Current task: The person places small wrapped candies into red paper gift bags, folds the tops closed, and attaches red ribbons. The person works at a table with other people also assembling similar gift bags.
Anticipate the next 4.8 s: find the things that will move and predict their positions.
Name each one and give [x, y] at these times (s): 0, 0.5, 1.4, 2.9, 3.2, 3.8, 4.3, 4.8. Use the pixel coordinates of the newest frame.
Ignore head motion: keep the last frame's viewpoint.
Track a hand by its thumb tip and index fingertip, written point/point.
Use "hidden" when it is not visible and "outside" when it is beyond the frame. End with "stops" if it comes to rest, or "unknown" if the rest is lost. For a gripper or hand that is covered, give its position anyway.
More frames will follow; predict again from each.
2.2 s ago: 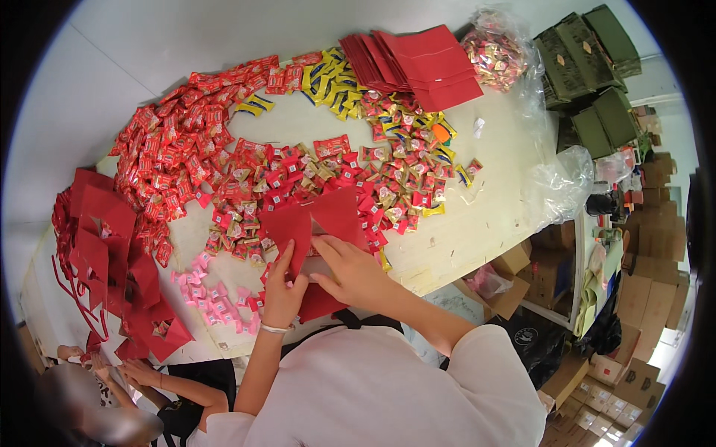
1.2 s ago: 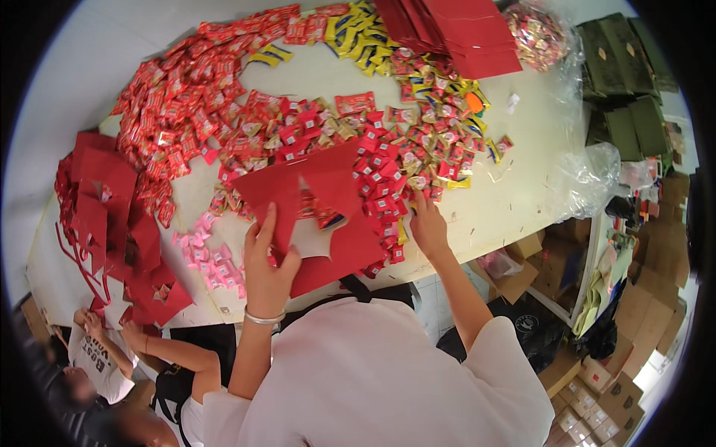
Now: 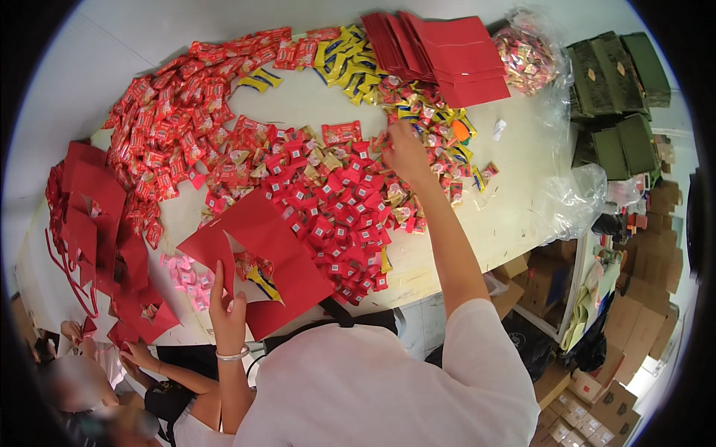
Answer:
red paper gift bag: [255, 265] [277, 253] [216, 302] [186, 304] [165, 310] [102, 292] [93, 304] [93, 304]
left hand: [239, 298]/[221, 265] [266, 284]/[246, 249] [217, 336]/[193, 313] [195, 323]/[171, 301] [165, 335]/[146, 316] [100, 296]/[107, 307] [83, 307]/[82, 311] unknown
right hand: [390, 150]/[393, 132] [294, 256]/[296, 234] [336, 187]/[332, 170] [206, 337]/[194, 330] [187, 347]/[170, 344] [186, 288]/[176, 286] [212, 252]/[206, 247] [342, 224]/[339, 214]

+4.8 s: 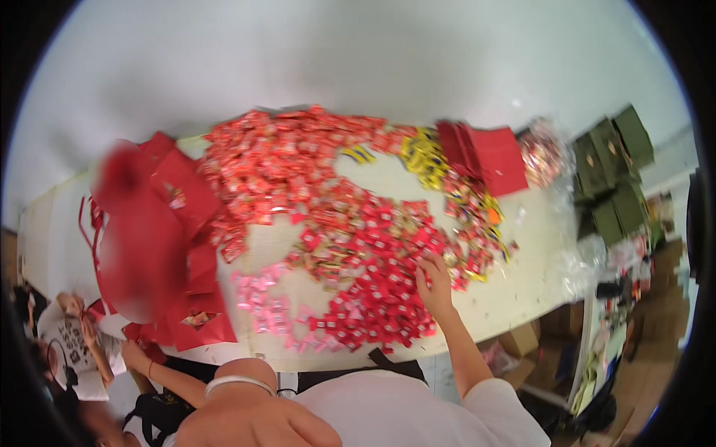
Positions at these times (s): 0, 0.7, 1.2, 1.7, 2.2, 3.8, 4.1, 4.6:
red paper gift bag: [499, 160] [499, 160] [502, 173] [369, 316] [374, 311] [367, 305] [347, 318] [337, 313]
right hand: [422, 271]/[422, 263] [481, 188]/[486, 172] [521, 194]/[519, 181] [373, 368]/[364, 342] [358, 341]/[372, 335] [398, 305]/[392, 275] [377, 317]/[375, 287] [363, 307]/[361, 285]

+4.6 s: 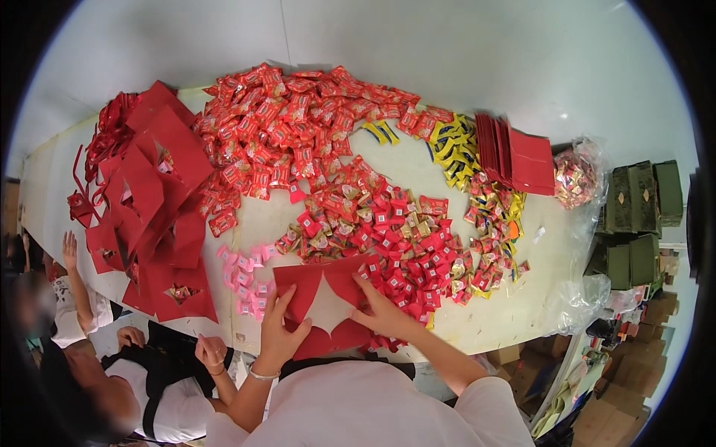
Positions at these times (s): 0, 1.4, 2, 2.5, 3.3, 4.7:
red paper gift bag: [324, 306] [340, 270] [356, 271] [348, 276] [351, 289] [373, 274]
red wrapped candies: hidden [348, 266] [356, 278] [346, 281] [348, 294] hidden
yellow and blue wrapped candy: hidden hidden hidden hidden [413, 151] [374, 276]
left hand: [309, 323]/[294, 288] [328, 283]/[311, 251] [342, 284]/[330, 255] [331, 289]/[321, 255] [331, 302]/[324, 265] [354, 285]/[353, 252]
right hand: [353, 309]/[355, 281] [339, 263]/[354, 238] [362, 287]/[369, 268] [406, 233]/[407, 220] [418, 165]/[421, 158] [423, 282]/[431, 267]

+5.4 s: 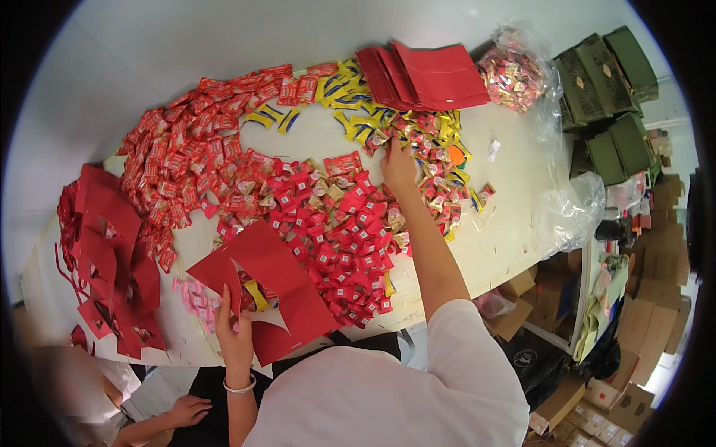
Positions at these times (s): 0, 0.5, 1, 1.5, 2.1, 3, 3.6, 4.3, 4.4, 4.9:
red paper gift bag: [263, 291] [258, 306] [271, 301] [274, 308] [209, 359] [170, 360] [162, 354] [145, 376] [141, 384] [124, 378]
yellow and blue wrapped candy: [256, 295] [252, 309] [268, 303] [271, 304] [205, 360] [168, 357] hidden hidden hidden [125, 383]
left hand: [245, 312]/[227, 286] [244, 324]/[222, 298] [259, 317]/[238, 291] [257, 325]/[241, 302] [204, 379]/[187, 366] [168, 371]/[152, 354] [162, 361]/[153, 344] [153, 384]/[143, 373] [148, 386]/[139, 375] [125, 389]/[118, 380]
right hand: [389, 156]/[397, 144] [400, 155]/[408, 146] [308, 258]/[306, 237] [331, 266]/[328, 258] [290, 259]/[295, 260] [272, 280]/[270, 266] [158, 356]/[155, 346] [146, 388]/[140, 381] [137, 391]/[132, 386] [100, 305]/[92, 292]

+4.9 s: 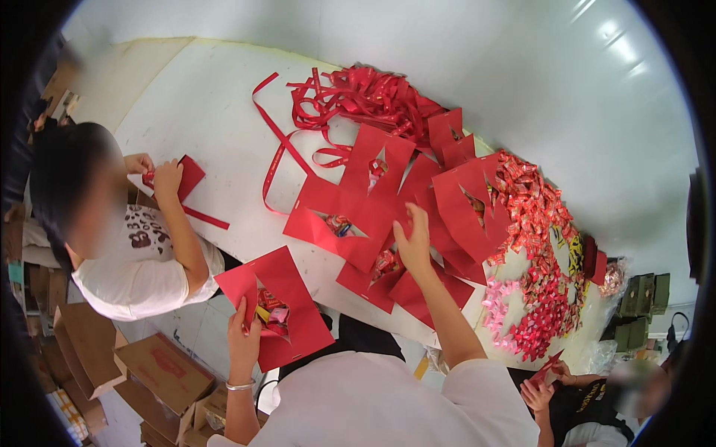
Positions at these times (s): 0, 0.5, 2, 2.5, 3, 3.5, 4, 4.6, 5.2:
red paper gift bag: [338, 223] [338, 223] [338, 223] [338, 223] [338, 223] [338, 223] [337, 220] [281, 182] [264, 165]
red paper gift bag: [274, 307] [262, 302] [277, 286] [269, 297] [263, 296] [286, 283] [282, 277] [245, 247] [242, 276]
bunch of red ribbons: [367, 101] [368, 96] [398, 85] [373, 91] [224, 97] stops
red paper gift bag: [377, 168] [377, 168] [377, 168] [377, 168] [377, 168] [377, 168] [376, 164] [306, 131] [280, 114]
red paper gift bag: [384, 265] [384, 265] [384, 265] [384, 265] [384, 265] [384, 265] [375, 269] [328, 243] [337, 167]
red paper gift bag: [420, 184] [420, 184] [420, 184] [420, 184] [420, 184] [420, 184] [416, 184] [363, 161] [337, 128]
yellow and blue wrapped candy: [264, 314] [252, 318] [272, 303] [272, 317] [257, 313] [272, 293] [271, 287] [243, 263] [247, 290]
left hand: [257, 322]/[245, 299] [245, 317]/[233, 298] [261, 303]/[246, 280] [257, 316]/[241, 298] [250, 312]/[238, 295] [269, 292]/[261, 272] [269, 283]/[261, 268] [235, 257]/[224, 242] [227, 289]/[216, 272]
right hand: [396, 222]/[408, 202] [371, 107]/[392, 91] [410, 46]/[412, 36] [338, 46]/[349, 47] [298, 93]/[308, 79] [402, 231]/[420, 209] [382, 229]/[390, 206] [326, 193]/[326, 180] [329, 157]/[334, 145]

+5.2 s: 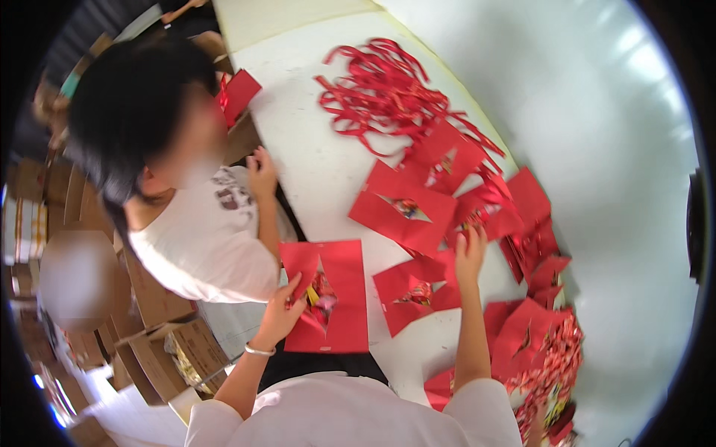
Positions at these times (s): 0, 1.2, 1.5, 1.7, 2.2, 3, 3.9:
red paper gift bag: [404, 208] [441, 171] stops
red paper gift bag: [324, 296] [350, 362] [389, 327] [415, 316] [418, 326] stops
bunch of red ribbons: [384, 95] [384, 95] [384, 95] [384, 95] [384, 95] [384, 95] [501, 260]
red paper gift bag: [443, 162] [491, 211] stops
yellow and blue wrapped candy: [312, 295] [350, 344] [384, 308] [405, 297] hidden hidden [410, 311]
left hand: [303, 300]/[299, 275] [336, 349]/[354, 338] [381, 314]/[390, 303] [408, 306]/[415, 290] [328, 318]/[327, 319] [381, 103]/[382, 98] [337, 335]/[337, 333]
right hand: [460, 237]/[470, 227] [352, 376]/[371, 367] [401, 340]/[411, 334] [422, 325]/[435, 321] [424, 371]/[442, 363] [480, 260]/[481, 244] [566, 272]/[564, 266]

